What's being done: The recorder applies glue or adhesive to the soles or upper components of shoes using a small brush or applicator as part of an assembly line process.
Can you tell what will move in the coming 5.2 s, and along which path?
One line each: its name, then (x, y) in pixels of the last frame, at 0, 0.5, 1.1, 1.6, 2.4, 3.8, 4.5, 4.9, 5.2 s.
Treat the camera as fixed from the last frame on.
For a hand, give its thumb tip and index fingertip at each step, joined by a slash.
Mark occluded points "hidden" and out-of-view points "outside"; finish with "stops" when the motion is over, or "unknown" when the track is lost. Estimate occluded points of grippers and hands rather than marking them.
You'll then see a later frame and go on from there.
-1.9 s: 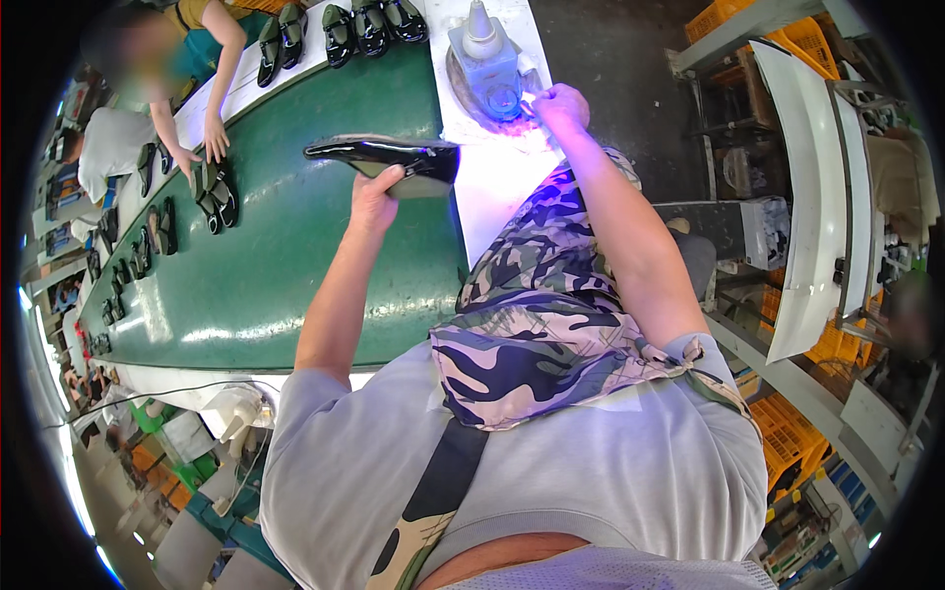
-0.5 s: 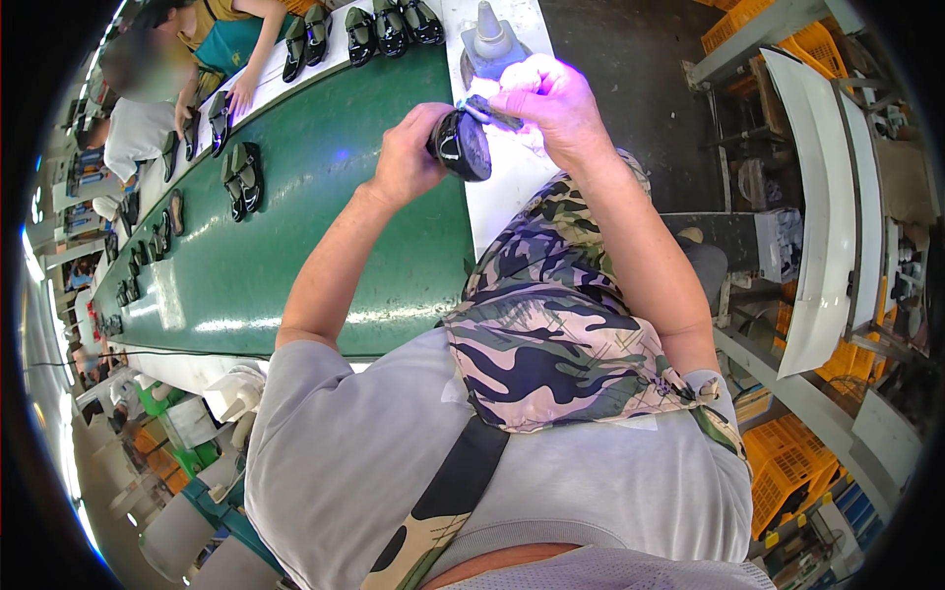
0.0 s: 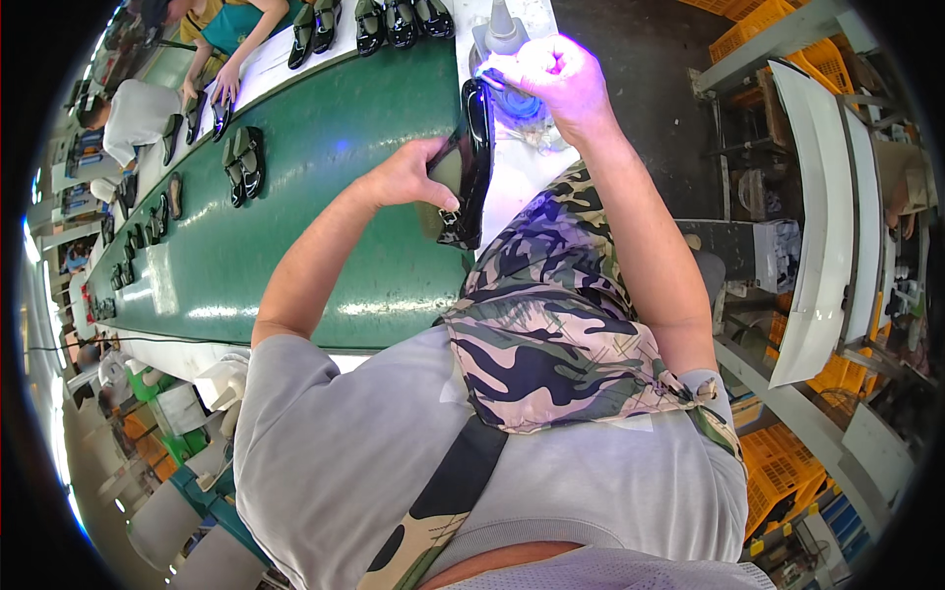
glossy black strap shoe: (467, 165) (455, 170) (442, 154) (434, 141) (472, 92) hidden hidden hidden hidden
small glue brush wrapped with white cloth: (502, 77) (485, 113) (488, 145) (516, 132) (577, 120) (683, 216) (694, 214) stops
left hand: (455, 206)/(467, 162) (450, 182)/(467, 163) (425, 140)/(441, 137) (407, 130)/(425, 121) (473, 105)/(464, 75) unknown
right hand: (509, 74)/(522, 65) (493, 112)/(513, 105) (491, 152)/(506, 139) (523, 134)/(545, 129) (580, 118)/(590, 117) (690, 214)/(690, 219) (700, 213)/(698, 219) (703, 213)/(702, 217) (710, 215)/(706, 215)

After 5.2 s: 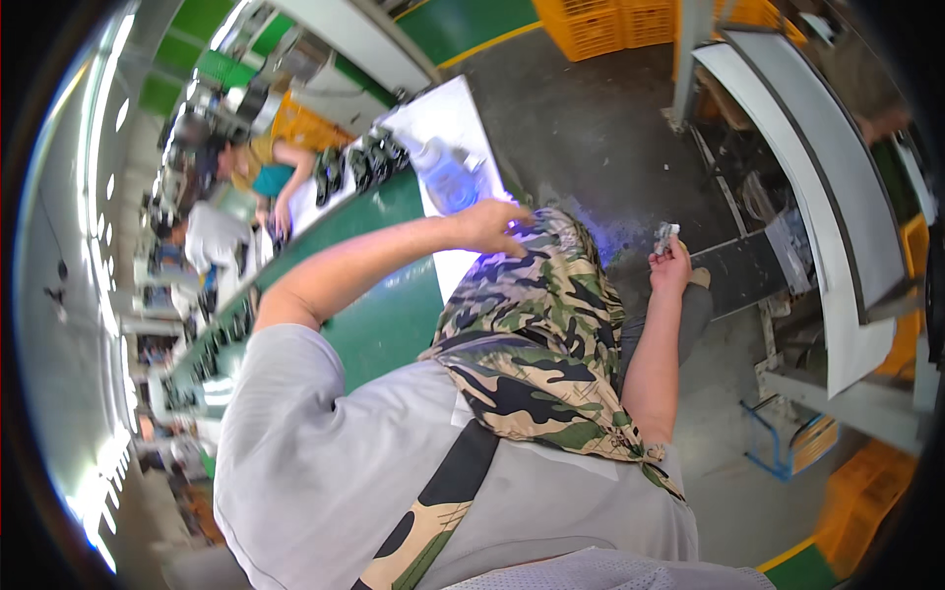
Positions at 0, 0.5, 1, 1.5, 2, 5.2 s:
left hand: (522, 255)/(534, 225) (493, 298)/(488, 311) stops

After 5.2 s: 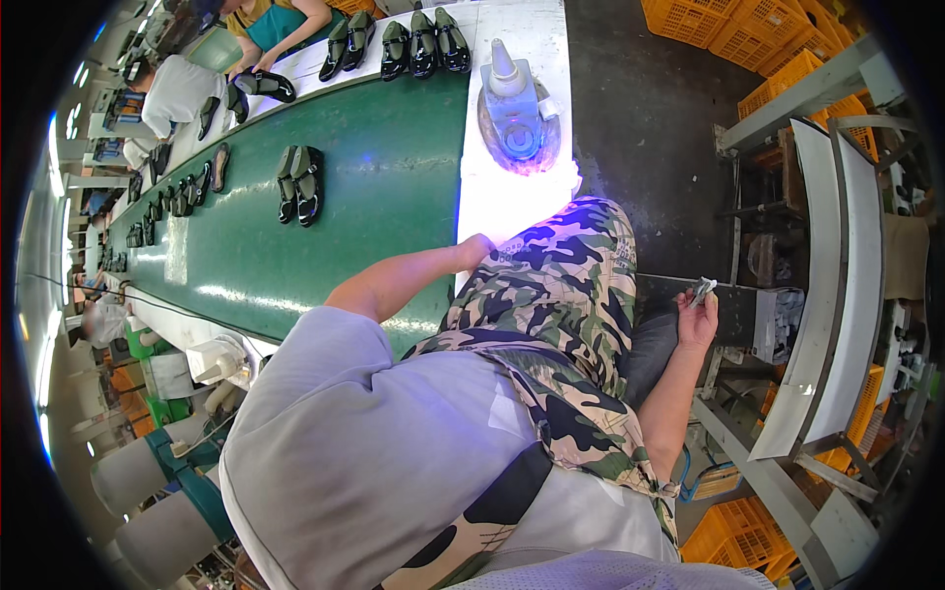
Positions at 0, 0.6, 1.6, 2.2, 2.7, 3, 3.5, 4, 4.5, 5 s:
left hand: (496, 259)/(496, 263) (497, 259)/(498, 264) (496, 257)/(499, 263) (494, 257)/(498, 264) (494, 257)/(499, 264) (494, 258)/(498, 264) (497, 261)/(498, 264) (497, 260)/(498, 264) (501, 255)/(500, 261) (385, 206)/(370, 199)

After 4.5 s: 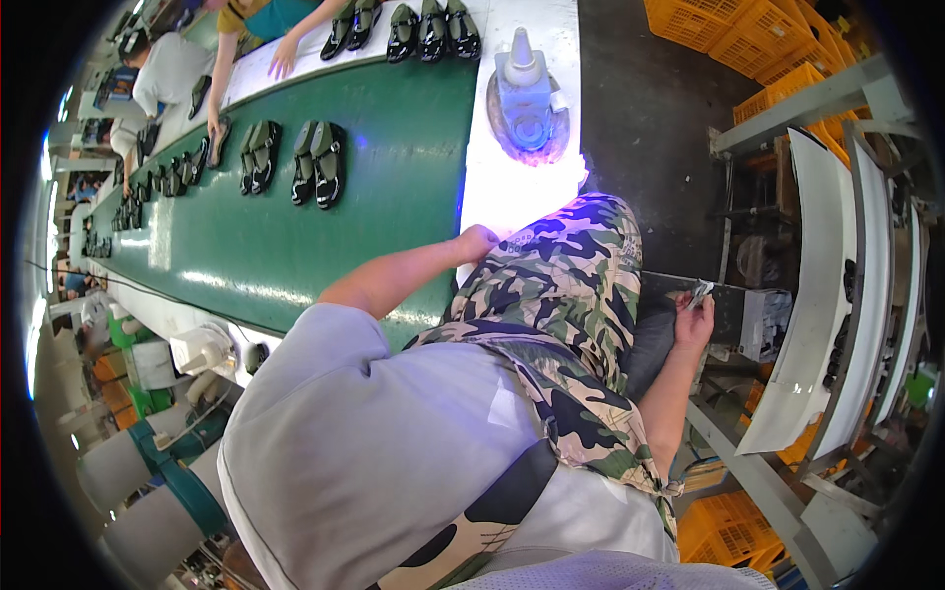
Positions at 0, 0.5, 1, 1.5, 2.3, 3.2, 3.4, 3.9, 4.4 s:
small glue brush wrapped with white cloth: (700, 294) (705, 300) (690, 239) (566, 137) (548, 134) (597, 109) (599, 89) (600, 94) (598, 124)
glossy black strap shoe: (329, 164) (329, 164) (339, 159) (363, 203) (366, 215) (410, 99) (500, 130) (590, 201) (584, 178)
left hand: (502, 247)/(499, 252) (384, 191)/(367, 183) (357, 149)/(332, 151) (376, 248)/(393, 219) (382, 237)/(377, 236) (478, 139)/(465, 87) (494, 126)/(489, 90) (527, 146)/(534, 105) (530, 129)/(547, 88)
right hand: (710, 296)/(707, 291) (715, 300)/(712, 295) (699, 238)/(698, 236) (568, 140)/(572, 137) (554, 140)/(559, 136) (605, 110)/(614, 112) (613, 88)/(626, 93) (600, 91)/(614, 88) (600, 127)/(617, 119)

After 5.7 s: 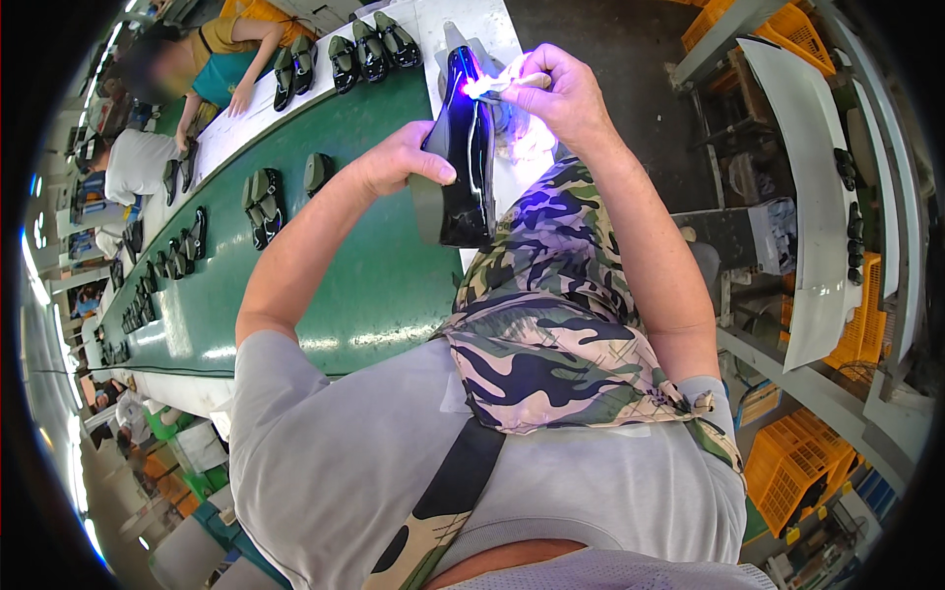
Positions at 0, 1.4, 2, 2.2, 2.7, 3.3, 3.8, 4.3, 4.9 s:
small glue brush wrapped with white cloth: (499, 86) (539, 119) (614, 125) (624, 113) (689, 202) (676, 204) (675, 207) (686, 210) (692, 168)
glossy black strap shoe: (464, 150) (442, 125) (509, 82) (539, 80) (746, 30) hidden hidden hidden hidden
left hand: (450, 177)/(473, 150) (424, 130)/(444, 102) (542, 127)/(526, 80) (574, 129)/(564, 83) (755, 70)/(746, 18) unknown
right hand: (507, 95)/(524, 85) (541, 123)/(553, 114) (605, 122)/(617, 122) (624, 112)/(637, 115) (693, 199)/(696, 203) (680, 201)/(682, 206) (680, 209)/(683, 209) (698, 212)/(694, 207) (700, 164)/(697, 161)

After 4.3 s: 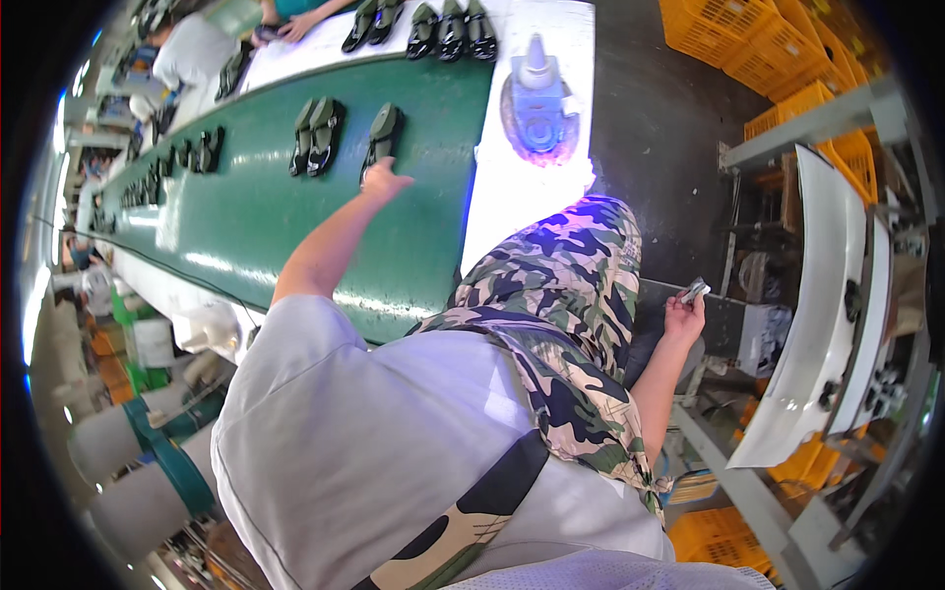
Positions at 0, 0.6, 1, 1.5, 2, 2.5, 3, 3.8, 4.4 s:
small glue brush wrapped with white cloth: (692, 292) (713, 256) (696, 235) (682, 234) (639, 154) (623, 175) (659, 164) (609, 188) (640, 219)
glossy black strap shoe: (381, 140) (405, 135) (404, 178) (421, 169) (538, 189) (567, 198) (589, 190) (569, 184) (571, 172)
left hand: (417, 180)/(399, 157) (413, 141)/(403, 127) (409, 209)/(407, 169) (427, 180)/(424, 174) (543, 182)/(553, 145) (567, 179)/(585, 154) (550, 218)/(580, 176) (560, 178)/(577, 167) (559, 159)/(577, 139)
right hand: (702, 297)/(701, 292) (722, 255)/(720, 252) (704, 235)/(701, 232) (689, 229)/(693, 234) (635, 160)/(648, 158) (619, 175)/(630, 173) (651, 172)/(668, 173) (606, 196)/(622, 197) (635, 223)/(648, 225)

